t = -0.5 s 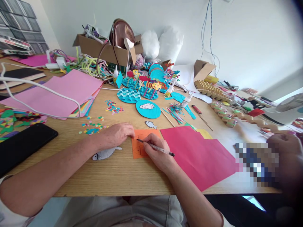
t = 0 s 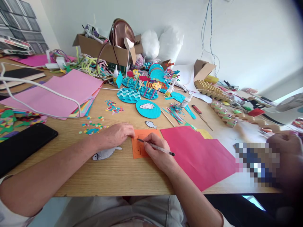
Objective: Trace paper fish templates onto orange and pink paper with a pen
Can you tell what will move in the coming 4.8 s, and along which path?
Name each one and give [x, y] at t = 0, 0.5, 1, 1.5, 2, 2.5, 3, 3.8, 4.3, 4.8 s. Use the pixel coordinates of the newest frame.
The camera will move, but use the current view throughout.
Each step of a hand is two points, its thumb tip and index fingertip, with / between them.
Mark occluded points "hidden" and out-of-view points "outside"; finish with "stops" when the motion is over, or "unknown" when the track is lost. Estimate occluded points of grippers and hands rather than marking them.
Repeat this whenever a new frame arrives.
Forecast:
black and clear pen: [156, 147] [156, 147] [157, 147] [157, 147] [157, 147] [157, 147] [187, 184] [173, 187] [171, 186] [171, 185]
left hand: [125, 134]/[134, 140] [125, 134]/[134, 140] [125, 134]/[134, 140] [125, 133]/[134, 140] [125, 134]/[134, 140] [125, 134]/[134, 140] [126, 133]/[134, 139] [133, 127]/[141, 128] [135, 131]/[141, 128] [135, 130]/[141, 129]
right hand: [147, 144]/[145, 145] [147, 144]/[146, 145] [147, 144]/[145, 145] [147, 144]/[145, 145] [147, 145]/[146, 146] [147, 143]/[146, 144] [171, 162]/[165, 158] [164, 175]/[161, 166] [163, 173]/[159, 165] [164, 173]/[159, 164]

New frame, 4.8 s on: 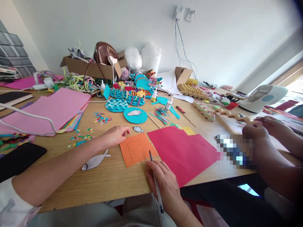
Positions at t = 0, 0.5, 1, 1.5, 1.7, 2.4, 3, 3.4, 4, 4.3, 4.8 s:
black and clear pen: [156, 181] [156, 182] [177, 162] [174, 151] [168, 157] [149, 122] [139, 122] [146, 128] [143, 133] [142, 133] [187, 126]
orange paper with fish outlines: [137, 149] [137, 151] [138, 146] [143, 148] [139, 161] [132, 153] stops
small paper fish template: [138, 129] [138, 129] [138, 129] [138, 129] [138, 129] [138, 129] [137, 128] [144, 140] [143, 145] [143, 145] [183, 135]
left hand: [123, 137]/[129, 135] [121, 141]/[128, 139] [124, 138]/[127, 138] [132, 143]/[134, 141] [129, 150]/[133, 146] [123, 145]/[127, 141] stops
right hand: [150, 171]/[145, 164] [150, 171]/[145, 166] [164, 155]/[165, 146] [163, 149]/[163, 141] [159, 154]/[157, 145] [150, 128]/[146, 117] [138, 132]/[139, 128] [145, 136]/[146, 134] [144, 143]/[143, 142] [144, 143]/[143, 141] [183, 133]/[184, 134]

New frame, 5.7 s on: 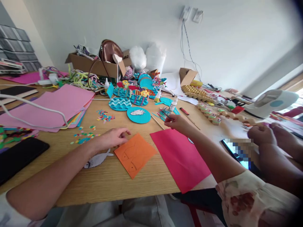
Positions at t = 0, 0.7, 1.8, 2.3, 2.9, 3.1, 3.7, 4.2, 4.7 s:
black and clear pen: [166, 114] [143, 109] hidden hidden [153, 122] [158, 132] [151, 141] stops
medium paper fish template: [137, 113] [137, 113] [138, 113] [137, 114] [146, 130] [148, 140] [145, 147] [145, 147] [145, 145]
left hand: [127, 140]/[130, 137] [127, 140]/[131, 143] [134, 116]/[134, 114] [131, 111]/[130, 110] [139, 128]/[142, 124] [133, 134]/[137, 136] [132, 144]/[141, 147] [137, 144]/[138, 148] [137, 143]/[142, 146]
right hand: [166, 125]/[166, 126] [145, 117]/[142, 112] unknown

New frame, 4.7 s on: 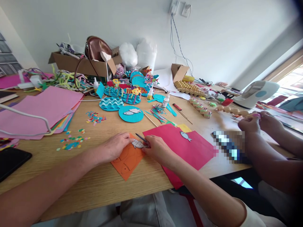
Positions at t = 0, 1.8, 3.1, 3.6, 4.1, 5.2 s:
black and clear pen: [143, 139] [183, 128] [184, 127] [145, 105] [130, 113] [126, 132]
small paper fish template: [185, 136] [184, 135] [184, 134] [145, 114] hidden hidden
medium paper fish template: [138, 144] [131, 114] [131, 114] [131, 114] hidden hidden
large paper fish template: [88, 165] [88, 165] [89, 160] [118, 132] [122, 125] [131, 116]
left hand: [130, 143]/[135, 145] [82, 170]/[93, 156] [90, 164]/[93, 161] [115, 134]/[121, 128] [123, 126]/[123, 122] [114, 169]/[121, 150]
right hand: [144, 148]/[145, 148] [186, 138]/[186, 138] [186, 137]/[187, 134] [147, 113]/[147, 112] [129, 120]/[130, 120] [133, 139]/[132, 137]

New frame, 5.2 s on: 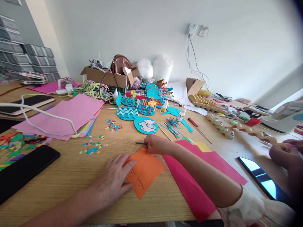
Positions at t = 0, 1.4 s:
black and clear pen: [142, 144] [215, 154]
orange paper with fish outlines: [144, 171] [215, 169]
left hand: [128, 182]/[136, 162] [107, 130]/[115, 126]
right hand: [148, 152]/[147, 150] [209, 160]/[209, 161]

